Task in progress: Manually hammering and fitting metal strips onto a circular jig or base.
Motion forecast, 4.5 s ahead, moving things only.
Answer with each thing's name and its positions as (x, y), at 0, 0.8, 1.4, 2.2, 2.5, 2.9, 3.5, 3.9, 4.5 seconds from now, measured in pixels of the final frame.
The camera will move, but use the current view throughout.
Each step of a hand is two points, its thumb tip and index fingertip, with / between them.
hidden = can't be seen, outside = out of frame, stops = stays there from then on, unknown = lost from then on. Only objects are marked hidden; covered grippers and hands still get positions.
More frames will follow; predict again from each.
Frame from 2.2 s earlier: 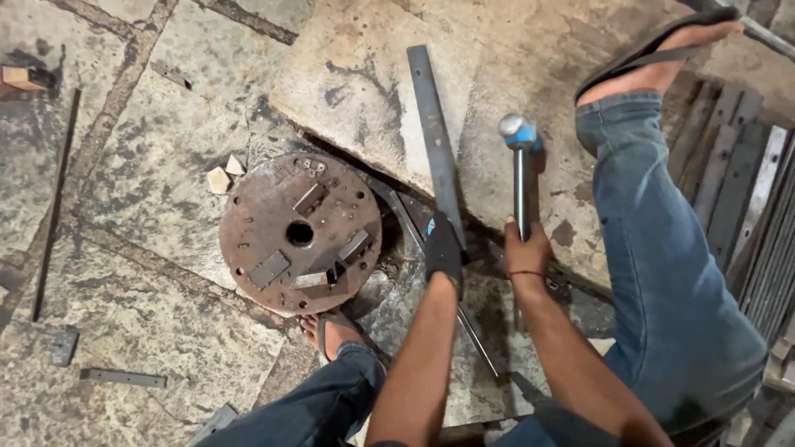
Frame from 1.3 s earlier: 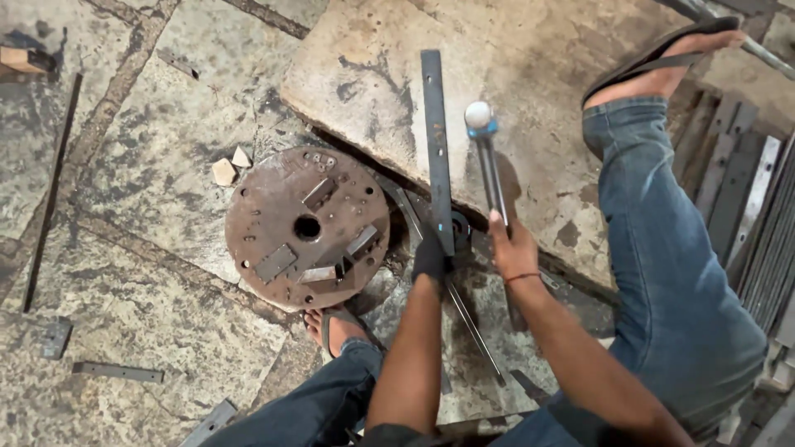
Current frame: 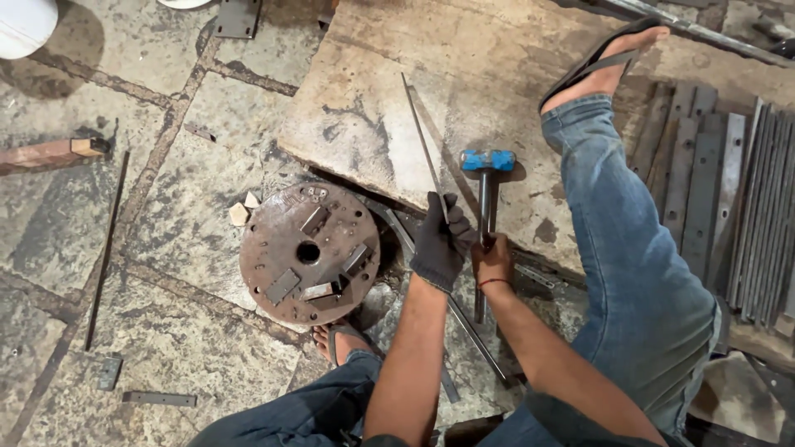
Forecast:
flat gray metal strip with holes: (424, 147) (437, 146) (442, 143) (436, 153) (433, 177) (442, 196) (444, 196) (448, 189) (435, 145)
blue-headed hammer with steel handle: (486, 211) (487, 208) (487, 212) (489, 213) (502, 219) (481, 174) (478, 202) (500, 211) (490, 200)
left hand: (430, 195)/(451, 201) (443, 198)/(470, 189) (448, 195)/(467, 195) (437, 195)/(477, 195) (445, 245)/(458, 258) (448, 270)/(460, 289) (446, 263)/(465, 282) (453, 253)/(482, 259) (436, 176)/(459, 177)
right hand: (475, 242)/(489, 236) (483, 249)/(491, 244) (483, 251)/(491, 244) (484, 253)/(496, 246) (494, 254)/(510, 252) (482, 210)/(476, 233) (477, 222)/(485, 240) (499, 238)/(517, 241) (481, 259)/(504, 232)

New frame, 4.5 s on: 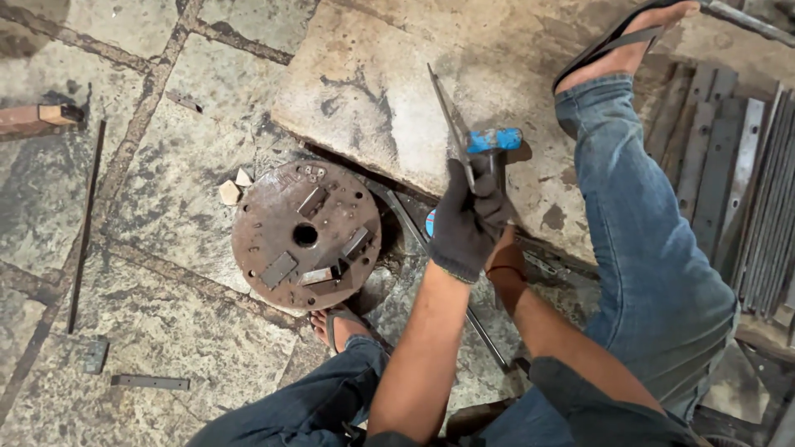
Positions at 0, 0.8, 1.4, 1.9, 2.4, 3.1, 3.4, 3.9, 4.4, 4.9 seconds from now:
flat gray metal strip with holes: (451, 127) (464, 121) (459, 131) (447, 127) (444, 127) (451, 161) (442, 161) (444, 163) (442, 158) (426, 125)
blue-headed hammer with steel handle: (497, 180) (504, 159) (498, 166) (499, 170) (500, 174) (505, 201) (508, 172) (454, 176) (507, 201) (491, 200)
left hand: (450, 163)/(479, 166) (469, 157)/(498, 166) (456, 157)/(504, 167) (466, 167)/(488, 169) (457, 164)/(480, 166) (473, 221)/(469, 217) (446, 242)/(448, 250) (445, 234)/(449, 246) (447, 221)/(452, 236) (429, 172)/(456, 189)
right hand: (485, 243)/(510, 215) (493, 245)/(513, 222) (490, 239)/(507, 231) (497, 233)/(493, 229) (510, 221)/(490, 222) (502, 228)/(497, 242) (509, 212)/(496, 235) (468, 205)/(467, 231) (500, 231)/(515, 234) (481, 237)/(491, 235)

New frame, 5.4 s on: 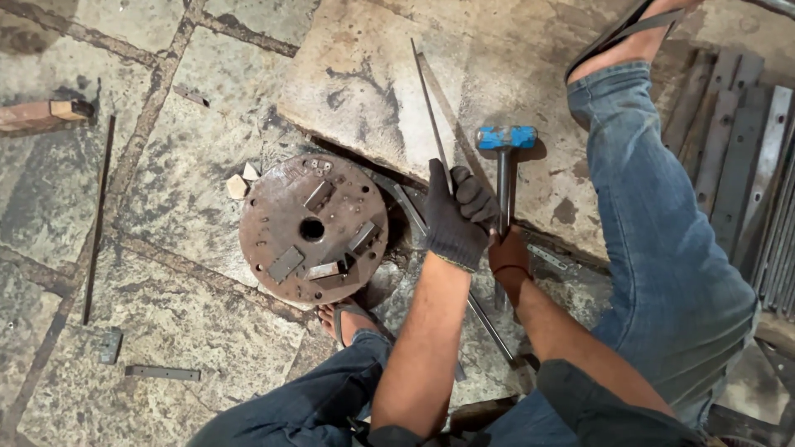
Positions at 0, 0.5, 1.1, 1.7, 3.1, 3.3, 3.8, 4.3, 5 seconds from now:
flat gray metal strip with holes: (431, 115) (448, 121) (452, 114) (450, 144) (444, 127) (443, 95) (453, 87) (451, 89) (453, 100)
blue-headed hammer with steel handle: (506, 192) (508, 180) (507, 185) (522, 197) (511, 167) (500, 152) (498, 155) (497, 159) (497, 162)
left hand: (432, 160)/(455, 182) (442, 170)/(473, 157) (450, 163)/(479, 158) (458, 204)/(478, 216) (459, 203)/(484, 198) (464, 152)/(492, 153) (461, 138)/(484, 141) (453, 137)/(478, 138) (456, 142)/(482, 138)
right hand: (491, 229)/(506, 226) (498, 230)/(513, 225) (502, 230)/(517, 228) (510, 225)/(527, 234) (499, 198)/(517, 201) (493, 219)/(508, 202) (487, 211)/(502, 199) (488, 213)/(503, 200) (487, 206)/(498, 201)

